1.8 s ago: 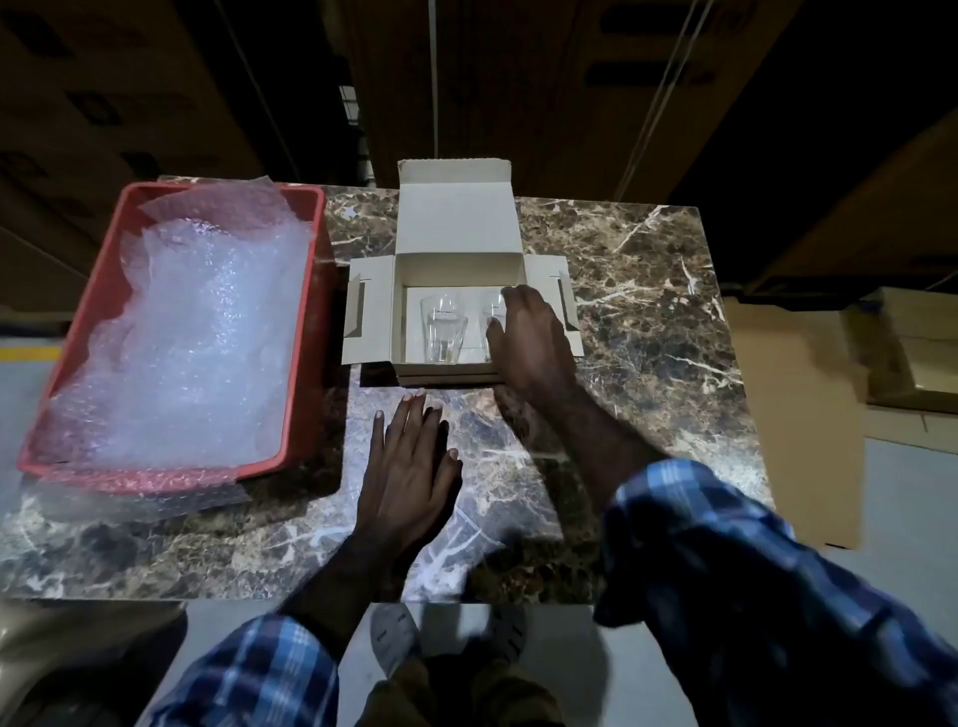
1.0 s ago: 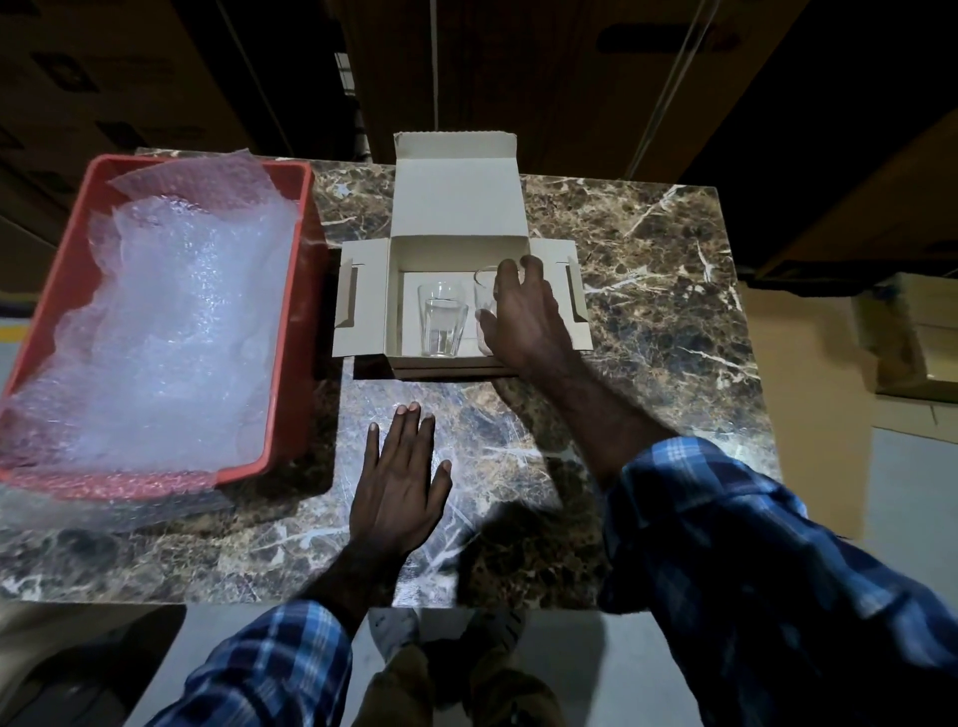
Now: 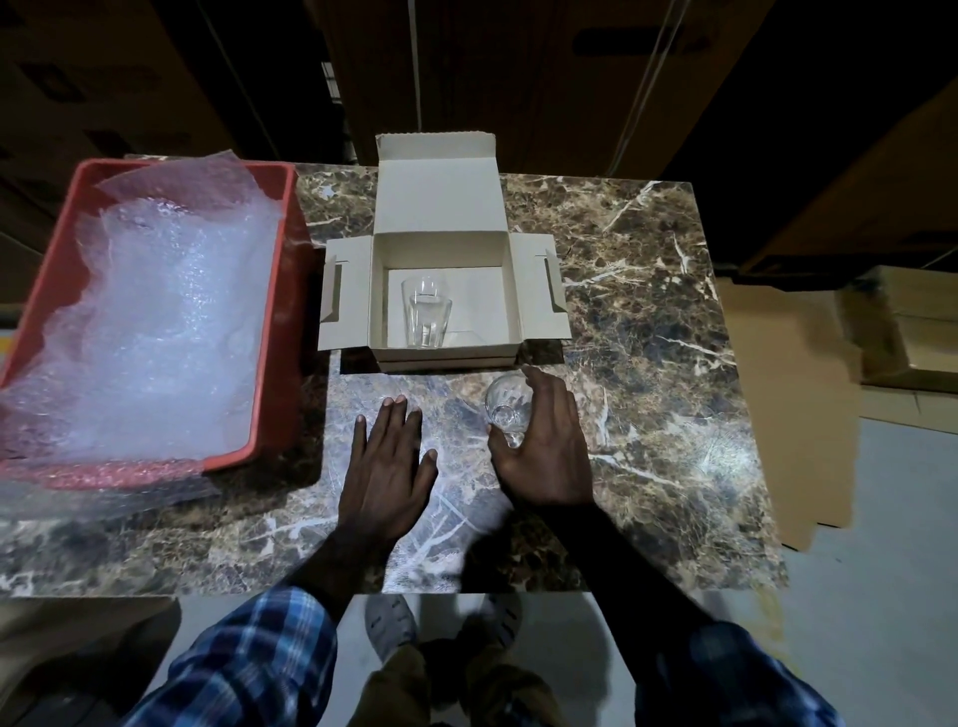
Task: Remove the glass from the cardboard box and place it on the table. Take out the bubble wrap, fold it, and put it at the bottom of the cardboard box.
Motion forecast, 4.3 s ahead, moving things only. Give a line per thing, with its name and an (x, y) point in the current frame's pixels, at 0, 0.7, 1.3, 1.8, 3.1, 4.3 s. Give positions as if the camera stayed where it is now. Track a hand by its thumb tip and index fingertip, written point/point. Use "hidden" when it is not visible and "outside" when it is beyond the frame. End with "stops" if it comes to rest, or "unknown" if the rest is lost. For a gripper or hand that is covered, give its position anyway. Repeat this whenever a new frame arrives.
clear drinking glass: (509, 408) (511, 406) (508, 403) (490, 389) (481, 386) (481, 386)
clear drinking glass: (425, 312) (436, 298) (431, 269) (423, 398) (421, 387) (421, 387)
left hand: (427, 451)/(415, 409) (448, 299)/(423, 259) (468, 292)/(405, 217) (448, 423)/(410, 354) (394, 441)/(369, 388) (35, 440)/(75, 384)
right hand: (494, 428)/(523, 369) (495, 422)/(535, 361) (494, 419)/(534, 361) (479, 410)/(517, 348) (473, 391)/(512, 307) (123, 409)/(132, 379)

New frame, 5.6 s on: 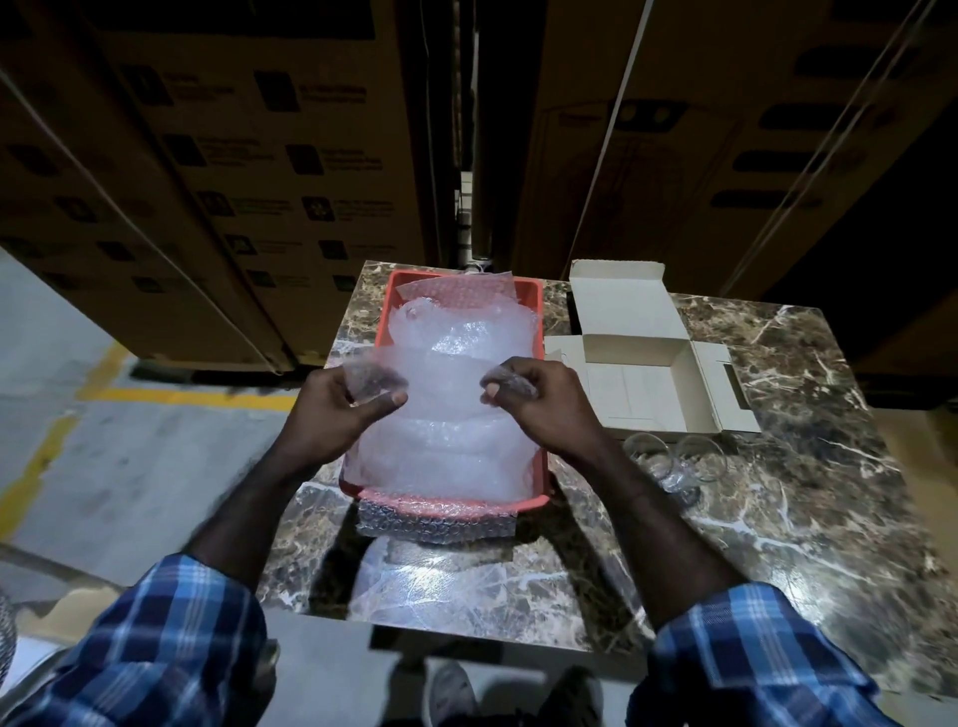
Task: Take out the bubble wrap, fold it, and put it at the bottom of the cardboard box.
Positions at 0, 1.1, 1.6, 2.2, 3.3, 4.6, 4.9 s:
bubble wrap sheet: (442, 408) (455, 309) (641, 313) (779, 569) (746, 558) (787, 563) (813, 560)
left hand: (401, 398)/(402, 378) (386, 297)/(391, 289) (537, 324)/(546, 317) (700, 624)/(747, 628) (679, 550)/(689, 555) (715, 625)/(704, 601) (779, 636)/(753, 623)
right hand: (489, 388)/(483, 388) (548, 328)/(536, 314) (736, 342)/(731, 325) (847, 607)/(849, 608) (826, 584)/(816, 580) (862, 663)/(830, 634) (883, 648)/(872, 633)

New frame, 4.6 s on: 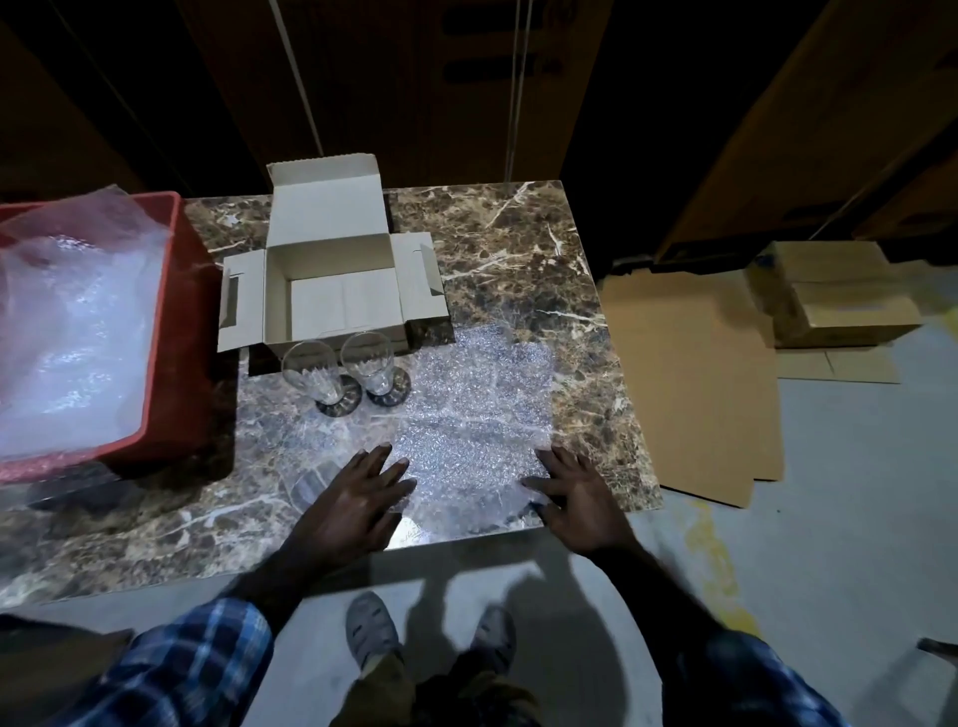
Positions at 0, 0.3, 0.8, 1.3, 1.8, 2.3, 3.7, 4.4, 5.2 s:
bubble wrap sheet: (473, 435) (480, 427) (477, 442) (478, 445) (476, 442) (471, 440) (477, 434) (414, 331) (320, 276)
left hand: (398, 508)/(406, 489) (421, 505)/(420, 498) (414, 424)/(414, 441) (411, 426)/(405, 445) (424, 428)/(389, 407) (450, 455)/(444, 411) (450, 486)/(454, 460) (320, 336)/(361, 286) (221, 301)/(267, 254)
right hand: (536, 505)/(522, 487) (553, 488)/(551, 477) (540, 417)/(542, 434) (545, 416)/(545, 435) (536, 430)/(552, 413) (477, 445)/(475, 410) (493, 483)/(493, 448) (501, 341)/(471, 290) (390, 295)/(360, 255)

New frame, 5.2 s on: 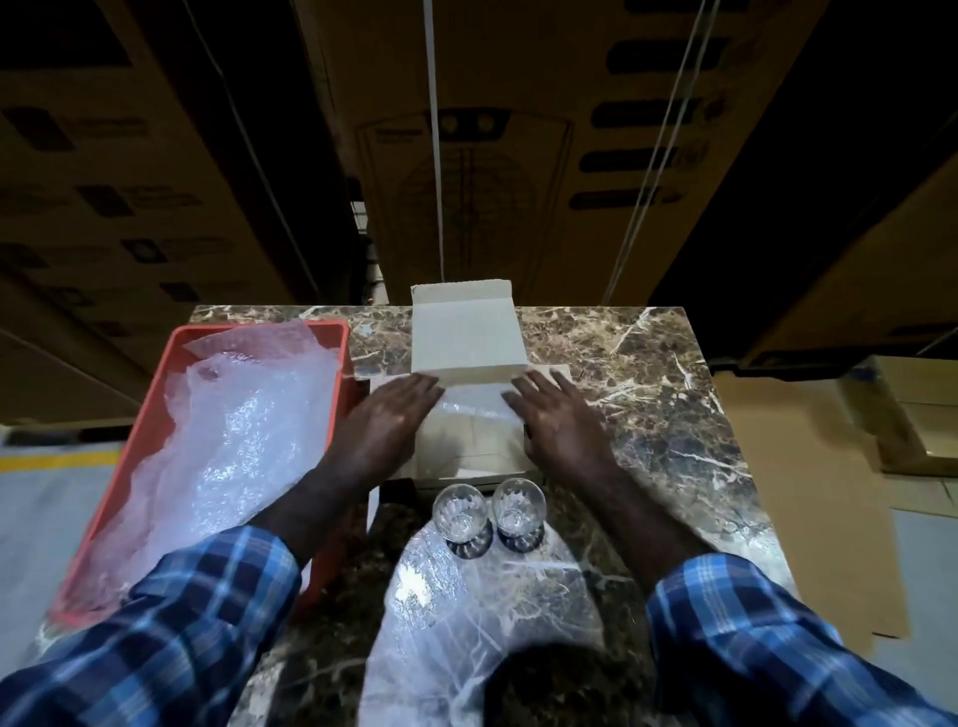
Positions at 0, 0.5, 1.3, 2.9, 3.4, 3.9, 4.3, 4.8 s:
left hand: (378, 436)/(428, 392) (413, 445)/(445, 431) (407, 468)/(436, 436) (449, 415)/(451, 390) (442, 421)/(435, 414) (428, 448)/(434, 423) (456, 400)/(451, 369) (439, 519)/(435, 486)
right hand: (541, 440)/(515, 397) (522, 439)/(513, 434) (531, 438)/(525, 424) unknown

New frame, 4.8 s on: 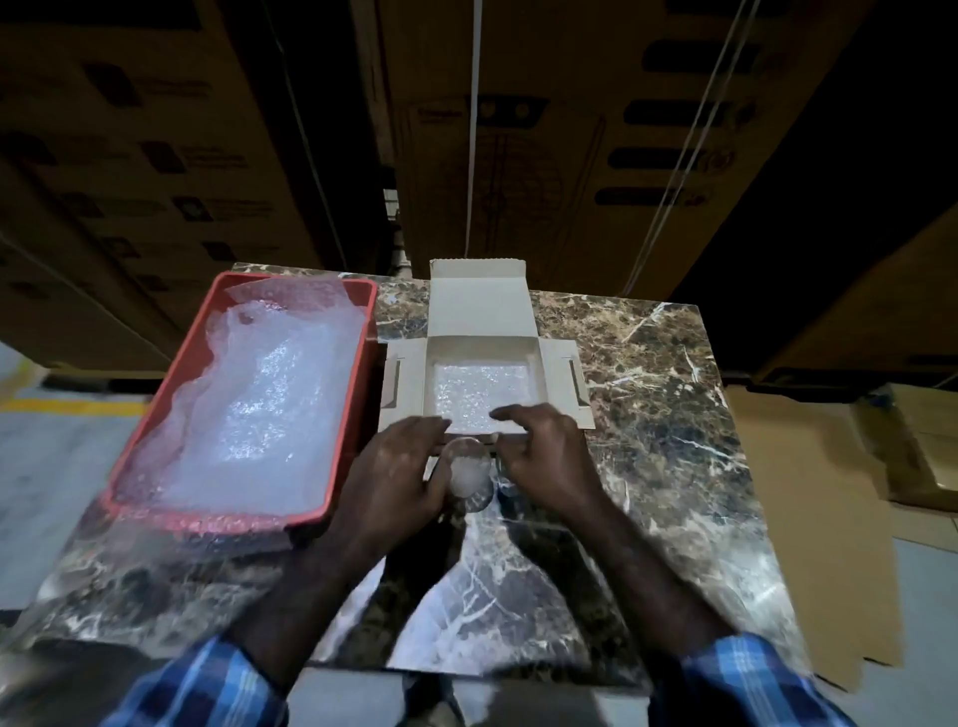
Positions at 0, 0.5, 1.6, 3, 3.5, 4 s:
bubble wrap sheet: hidden hidden (253, 421) (217, 415) (229, 268) (505, 345)
left hand: (448, 454)/(446, 428) (326, 528)/(322, 491) (211, 462)/(226, 448) (158, 347)/(169, 336) (141, 230)/(142, 234) (420, 323)/(424, 301)
right hand: (503, 436)/(492, 412) (420, 518)/(407, 485) (256, 466)/(264, 453) (274, 380)/(277, 374) (338, 240)/(312, 216) (606, 320)/(599, 309)

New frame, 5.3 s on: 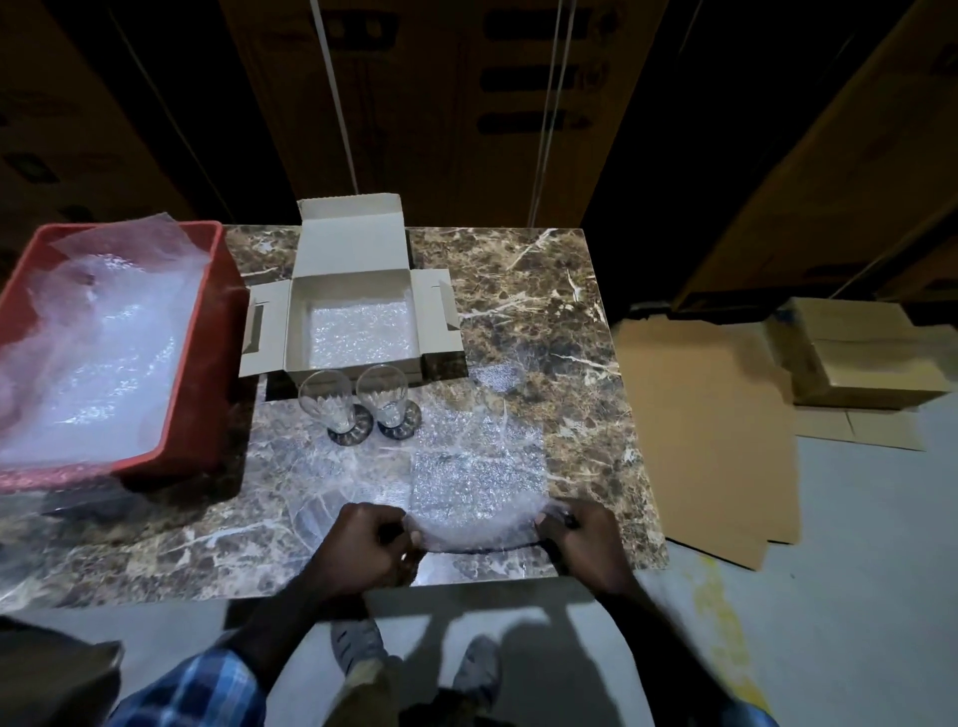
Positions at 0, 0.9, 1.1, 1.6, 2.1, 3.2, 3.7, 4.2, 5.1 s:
bubble wrap sheet: (477, 483) (478, 459) (478, 460) (472, 459) (471, 459) (480, 460) (479, 458) (451, 400) (346, 322)
left hand: (418, 530)/(411, 550) (419, 434)/(415, 452) (421, 436)/(410, 445) (424, 455)/(414, 446) (460, 475)/(460, 436) (463, 522)/(460, 482) (457, 495)/(459, 478) (393, 382)/(413, 361) (272, 368)/(307, 337)
right hand: (539, 521)/(544, 541) (527, 445)/(545, 469) (527, 441)/(541, 455) (516, 451)/(531, 432) (476, 477)/(486, 438) (501, 516)/(499, 495) (502, 506)/(497, 483) (514, 386)/(499, 363) (408, 343)/(384, 326)

